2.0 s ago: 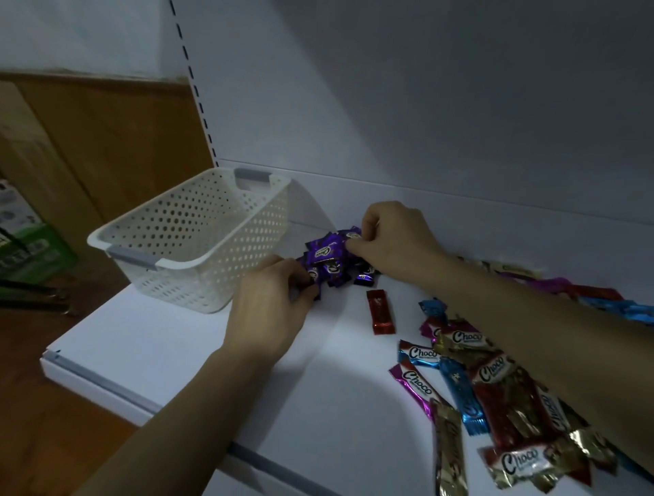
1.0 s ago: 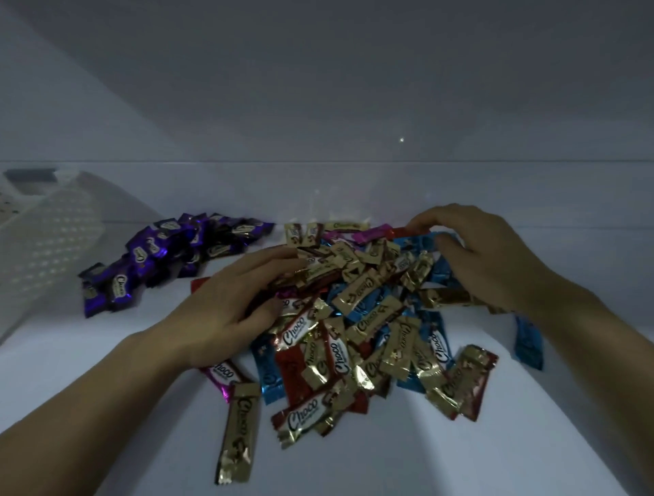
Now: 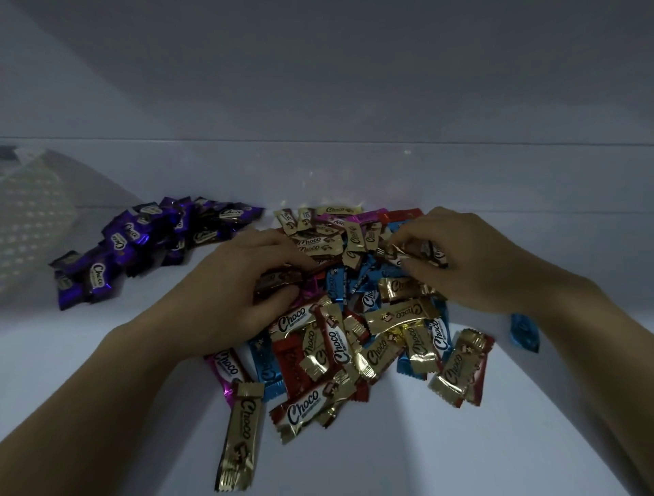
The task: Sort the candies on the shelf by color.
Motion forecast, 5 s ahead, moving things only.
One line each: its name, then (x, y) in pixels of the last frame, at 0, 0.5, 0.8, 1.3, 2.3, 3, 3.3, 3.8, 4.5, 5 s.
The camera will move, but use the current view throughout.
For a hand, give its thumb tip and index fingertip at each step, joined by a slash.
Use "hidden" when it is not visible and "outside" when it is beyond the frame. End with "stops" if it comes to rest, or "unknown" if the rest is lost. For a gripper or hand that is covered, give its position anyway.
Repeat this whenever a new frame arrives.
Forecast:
blue and white Choco candy: hidden hidden hidden (480, 196) hidden (507, 221) (507, 221) hidden hidden hidden
blue and white Choco candy: (496, 257) (496, 257) (496, 257) (496, 257) (500, 254) (515, 208) (554, 200) (565, 214) hidden hidden
blue and white Choco candy: hidden hidden hidden (458, 219) (448, 222) (438, 209) (491, 197) (522, 233) hidden hidden
blue and white Choco candy: hidden hidden hidden hidden hidden (490, 276) (490, 276) (490, 276) (491, 274) (486, 244)
blue candy bar: hidden hidden hidden hidden hidden (457, 253) (457, 253) (455, 252) (453, 249) (471, 217)
left hand: (296, 289)/(317, 264) (310, 292)/(350, 278) (331, 279)/(328, 272) (428, 218)/(420, 205) (431, 201)/(449, 206) (429, 218)/(432, 197) (479, 208)/(473, 197) (494, 218)/(497, 203) (427, 233)/(460, 233) (448, 217)/(457, 208)
right hand: (399, 262)/(385, 247) (397, 285)/(373, 266) (400, 253)/(382, 251) (493, 181)/(496, 187) (498, 248)/(483, 239) (532, 211)/(537, 207) (567, 202)/(572, 204) (549, 205)/(554, 206) (495, 276)/(486, 259) (518, 234)/(518, 228)

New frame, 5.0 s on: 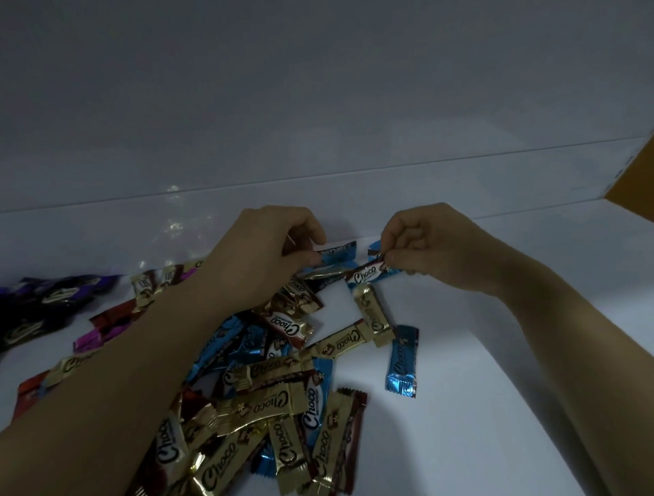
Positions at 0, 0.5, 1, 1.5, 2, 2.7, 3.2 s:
blue and white Choco candy: (368, 273) (397, 225) hidden hidden hidden hidden hidden
blue candy bar: (334, 255) (343, 245) (401, 231) hidden hidden hidden hidden
blue and white Choco candy: hidden hidden (347, 268) (333, 280) (400, 232) hidden hidden
blue and white Choco candy: hidden hidden hidden (300, 262) (294, 269) (399, 228) hidden
gold Choco candy: (325, 273) (333, 274) (331, 277) (310, 314) stops
left hand: (317, 255)/(323, 245) (316, 249)/(328, 243) (327, 286)/(333, 266) (295, 253)/(304, 245) (294, 265)/(301, 248) (310, 249)/(311, 223) (278, 293)/(283, 276)
right hand: (391, 260)/(387, 255) (377, 231)/(372, 215) (417, 219)/(416, 209) (346, 280)/(340, 268) (405, 229)/(406, 219) (413, 215)/(408, 215) (366, 245)/(363, 237)

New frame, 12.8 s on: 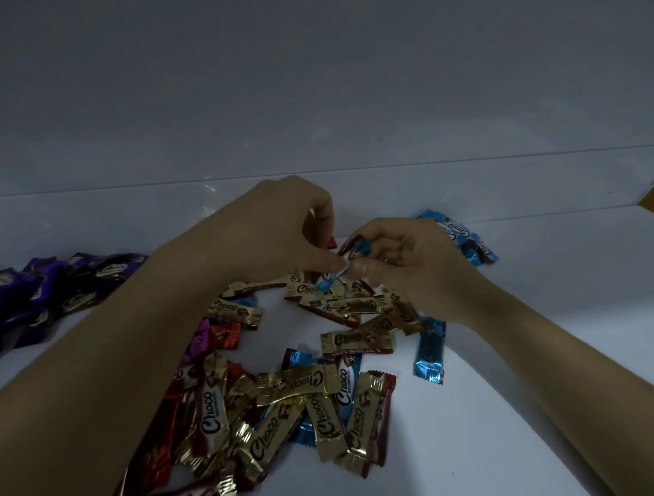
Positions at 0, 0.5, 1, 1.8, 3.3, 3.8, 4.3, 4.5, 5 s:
blue and white Choco candy: (342, 265) (447, 208) hidden hidden hidden hidden hidden hidden hidden
gold Choco candy: hidden hidden (339, 272) (404, 206) hidden hidden hidden hidden hidden
blue and white Choco candy: (345, 384) (345, 384) (345, 384) (345, 384) (345, 384) (345, 384) (348, 373) (337, 363) (371, 294)
blue and white Choco candy: hidden hidden hidden hidden hidden hidden hidden (263, 401) (262, 315)
gold Choco candy: (272, 434) (272, 434) (272, 434) (272, 434) (272, 434) (291, 450) (315, 471) stops
right hand: (357, 260)/(350, 245) (442, 210)/(453, 203) (354, 259)/(345, 250) (408, 213)/(410, 213) (363, 261)/(362, 259) (353, 277)/(347, 274) (351, 374)/(328, 353) (343, 368)/(331, 344) (388, 278)/(386, 268)

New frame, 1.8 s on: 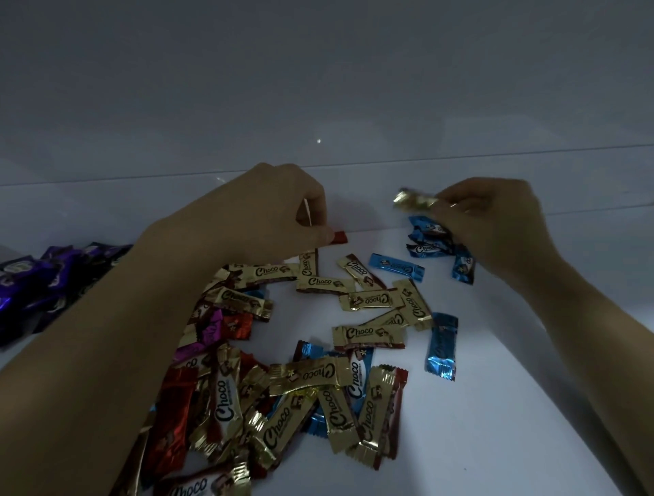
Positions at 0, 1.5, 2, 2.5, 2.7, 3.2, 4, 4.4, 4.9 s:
blue candy bar: (442, 346) (442, 346) (442, 346) (442, 346) (442, 346) (442, 346) (442, 346) (429, 344) (425, 342)
blue and white Choco candy: (357, 375) (357, 375) (357, 375) (359, 367) (349, 356) (383, 289) hidden hidden hidden
blue and white Choco candy: hidden hidden hidden hidden (274, 392) (275, 307) (388, 239) stops
blue and white Choco candy: hidden hidden hidden hidden (327, 390) (327, 390) (327, 390) (326, 373) (333, 355)
gold Choco candy: (283, 423) (283, 423) (302, 440) (327, 463) stops
right hand: (422, 208)/(424, 208) (375, 255)/(374, 254) (365, 272)/(359, 268) (363, 368)/(339, 347) (354, 362)/(343, 337) (400, 273)/(399, 263) (433, 270)/(425, 270) (446, 352)/(425, 337) (445, 343)/(438, 335)

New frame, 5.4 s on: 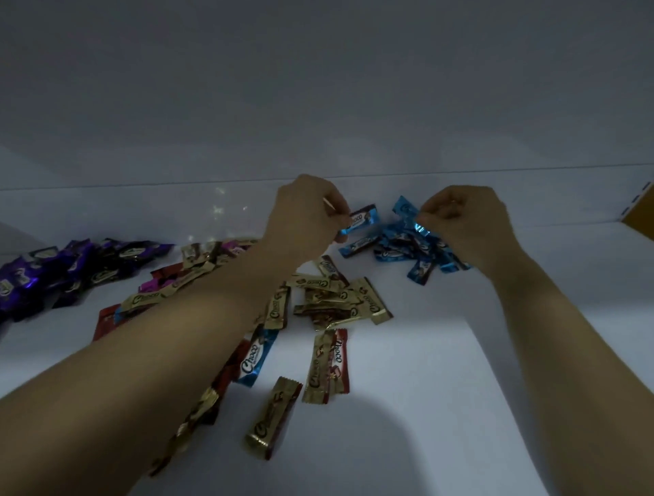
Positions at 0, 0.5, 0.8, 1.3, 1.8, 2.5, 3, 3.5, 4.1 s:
blue and white Choco candy: (254, 356) (254, 356) (254, 356) (231, 364) (234, 366) (399, 197) hidden hidden hidden
blue and white Choco candy: hidden hidden hidden (103, 368) (67, 373) (362, 225) hidden hidden hidden
blue candy bar: hidden hidden hidden hidden (130, 399) (130, 399) (130, 399) (120, 389) (127, 368)
left hand: (347, 221)/(344, 219) (294, 251)/(297, 228) (126, 322)/(138, 304) (120, 359)/(123, 343) (70, 363)/(60, 355) (349, 228)/(344, 221) (283, 228)/(287, 214) (102, 366)/(117, 361) (99, 376)/(90, 380)
right hand: (417, 218)/(423, 215) (370, 229)/(371, 220) (247, 289)/(238, 276) (265, 342)/(232, 344) (266, 349)/(255, 341) (413, 201)/(418, 201) (371, 206)/(375, 202) (140, 390)/(125, 379) (142, 320)/(132, 313)

